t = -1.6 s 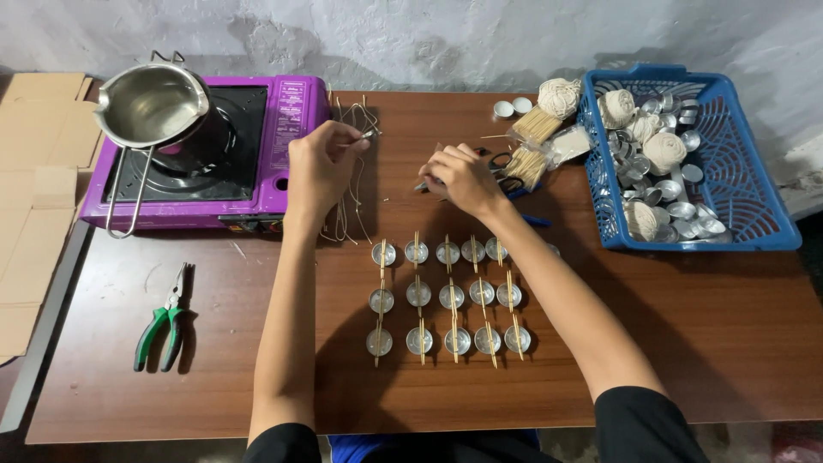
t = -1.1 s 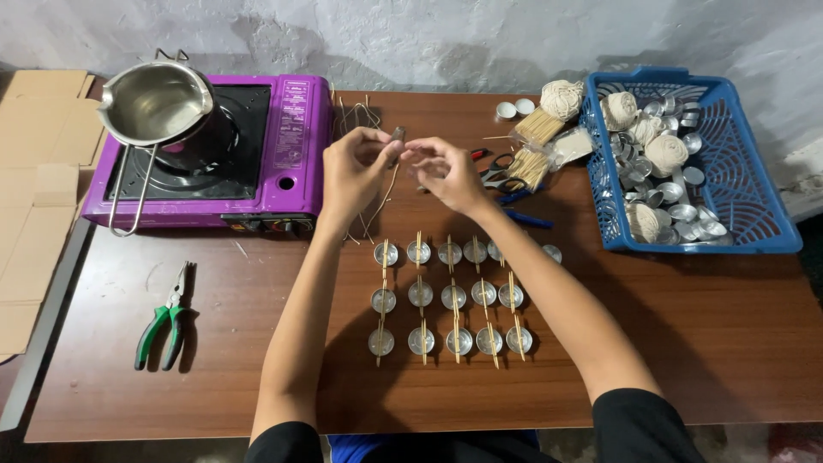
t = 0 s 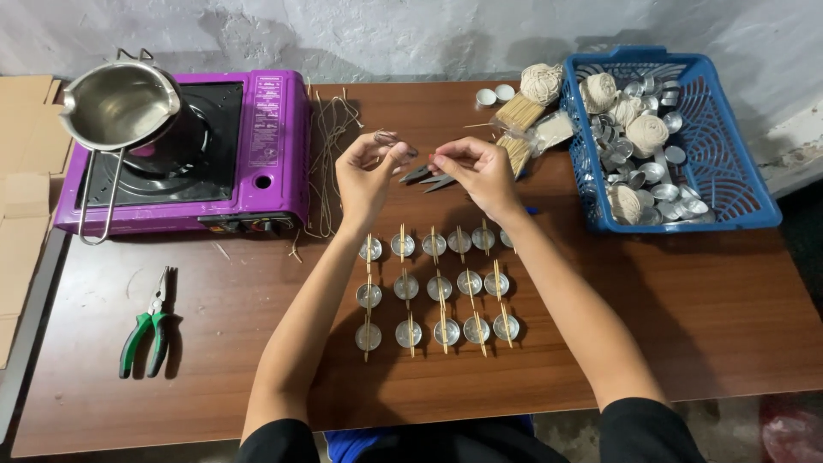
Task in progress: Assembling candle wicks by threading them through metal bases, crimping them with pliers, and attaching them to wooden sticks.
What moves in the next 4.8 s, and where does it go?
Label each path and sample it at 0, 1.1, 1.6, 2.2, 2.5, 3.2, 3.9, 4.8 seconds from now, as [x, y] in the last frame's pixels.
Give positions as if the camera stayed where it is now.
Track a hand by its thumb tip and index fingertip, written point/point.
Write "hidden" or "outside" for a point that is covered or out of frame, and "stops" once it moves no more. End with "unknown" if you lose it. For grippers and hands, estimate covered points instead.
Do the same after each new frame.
long waxed wick string: hidden [398, 135] [387, 138] [395, 142] [391, 141] [381, 142] [383, 142] [391, 149]
blue-handled cutting pliers: [527, 210] [527, 210] [502, 190] [518, 181] [507, 166] [448, 177] [448, 179] [450, 193]
left hand: [409, 140]/[398, 137] [423, 150]/[411, 145] [417, 145]/[406, 144] [415, 148]/[405, 156] [412, 146]/[403, 156] [408, 143]/[403, 153] [405, 142]/[401, 148] [420, 152]/[413, 159]
right hand: [434, 157]/[435, 149] [509, 214]/[494, 183] [512, 214]/[495, 181] [502, 191]/[497, 161] [508, 172]/[488, 169] [445, 189]/[440, 189] [446, 191]/[451, 206] [453, 203]/[457, 225]

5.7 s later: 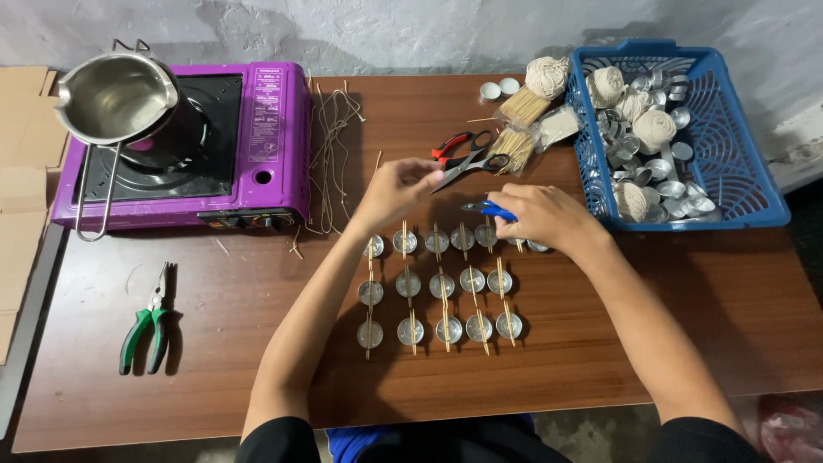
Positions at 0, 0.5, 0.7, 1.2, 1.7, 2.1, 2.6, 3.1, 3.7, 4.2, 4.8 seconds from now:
small metal wick base: [437, 171] [429, 162] [429, 163] [438, 177] [443, 181] [441, 181] [459, 182] [452, 175] [446, 169] stops
blue-handled cutting pliers: [492, 210] [517, 195] [524, 186] [517, 188] [529, 189] stops
short wick piece: [493, 192] [493, 192] [493, 192] [493, 192] [493, 192] [493, 191] [465, 179] hidden hidden hidden hidden
left hand: [446, 176]/[443, 168] [435, 165]/[431, 158] [434, 167]/[432, 159] [442, 182]/[444, 175] [449, 191]/[443, 180] [444, 189]/[442, 180] [465, 194]/[465, 180] [455, 183]/[454, 174] [451, 176]/[450, 169] stops
right hand: [501, 222]/[493, 202] [512, 203]/[512, 176] [523, 199]/[520, 162] [511, 196]/[505, 166] [490, 195]/[497, 191] [495, 199]/[501, 195] [464, 188]/[466, 167] [531, 156]/[530, 155] [516, 190]/[520, 180] [500, 172]/[495, 152] [493, 142]/[486, 135]

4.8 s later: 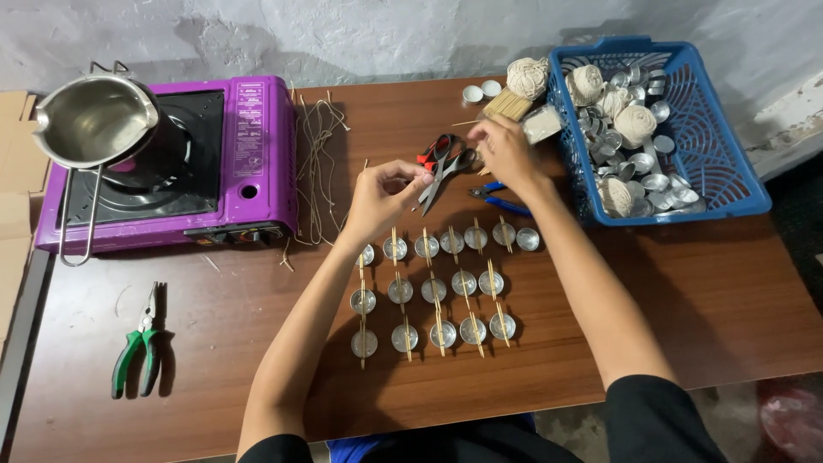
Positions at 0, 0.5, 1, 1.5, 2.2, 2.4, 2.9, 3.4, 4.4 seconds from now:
small metal wick base: [428, 175] [431, 175] [429, 176] [429, 175] [434, 176] [442, 178] stops
pair of thin wooden sticks: hidden hidden hidden hidden [479, 168] [466, 177] [451, 170] [464, 162] [450, 180]
left hand: [431, 181]/[429, 174] [432, 181]/[430, 173] [432, 181]/[430, 173] [431, 181]/[428, 175] [435, 181]/[432, 174] [446, 179]/[444, 174] [453, 186]/[447, 181] [443, 176]/[443, 171] [446, 180]/[448, 174]
right hand: [478, 145]/[470, 138] [506, 169]/[496, 159] [490, 181]/[485, 177] [487, 179]/[491, 176] [479, 163]/[481, 156] [473, 163]/[475, 153] [449, 171]/[454, 153] [455, 154]/[452, 147] [451, 185]/[447, 172]

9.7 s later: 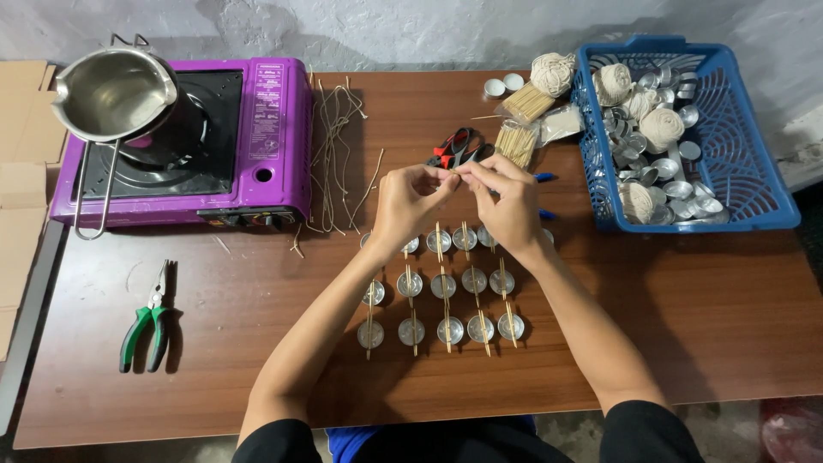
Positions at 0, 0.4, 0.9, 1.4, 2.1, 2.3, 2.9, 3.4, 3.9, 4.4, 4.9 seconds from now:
pair of thin wooden sticks: [459, 174] [460, 172] [463, 174] [461, 177] [448, 189] [454, 189] [465, 176] [469, 177] stops
left hand: [462, 182]/[456, 180] [460, 178]/[459, 173] [461, 184]/[459, 178] [461, 186]/[456, 183] [439, 183]/[437, 177] [440, 175]/[438, 173] [461, 191]/[461, 183] [462, 186]/[460, 173] [470, 188]/[466, 178] [472, 191]/[469, 175] [468, 186]/[467, 181]
right hand: [465, 171]/[455, 169] [460, 175]/[456, 166] [468, 176]/[462, 170] [461, 174]/[459, 175] [445, 197]/[447, 196] [451, 189]/[452, 190] [468, 170]/[467, 165] [467, 174]/[467, 167] [474, 181]/[475, 168] [480, 180]/[481, 180] [480, 179]/[478, 180]

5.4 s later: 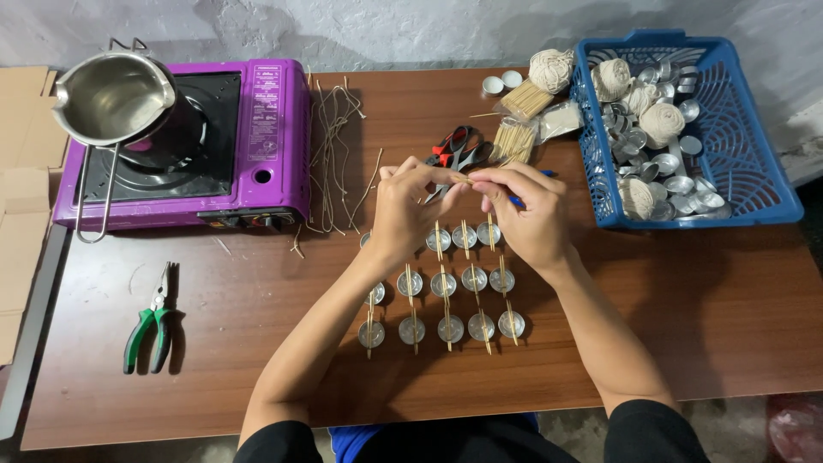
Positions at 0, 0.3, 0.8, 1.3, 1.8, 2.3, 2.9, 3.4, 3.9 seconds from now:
pair of thin wooden sticks: [469, 180] [466, 177] [468, 168] [452, 195] [461, 171] [457, 178] [445, 199] [461, 174] [462, 179]
left hand: [467, 187]/[462, 181] [467, 187]/[461, 187] [457, 190]/[458, 185] [447, 169]/[440, 176] [455, 183]/[448, 181] [453, 178]/[445, 182] [436, 198]/[440, 184] [458, 185]/[463, 176] [459, 181]/[455, 177]
right hand: [473, 175]/[470, 178] [471, 175]/[465, 179] [476, 166]/[471, 168] [457, 188]/[455, 191] [470, 169]/[467, 168] [471, 180]/[464, 180] [456, 195]/[453, 198] [472, 170]/[471, 170] [465, 173]/[461, 177]

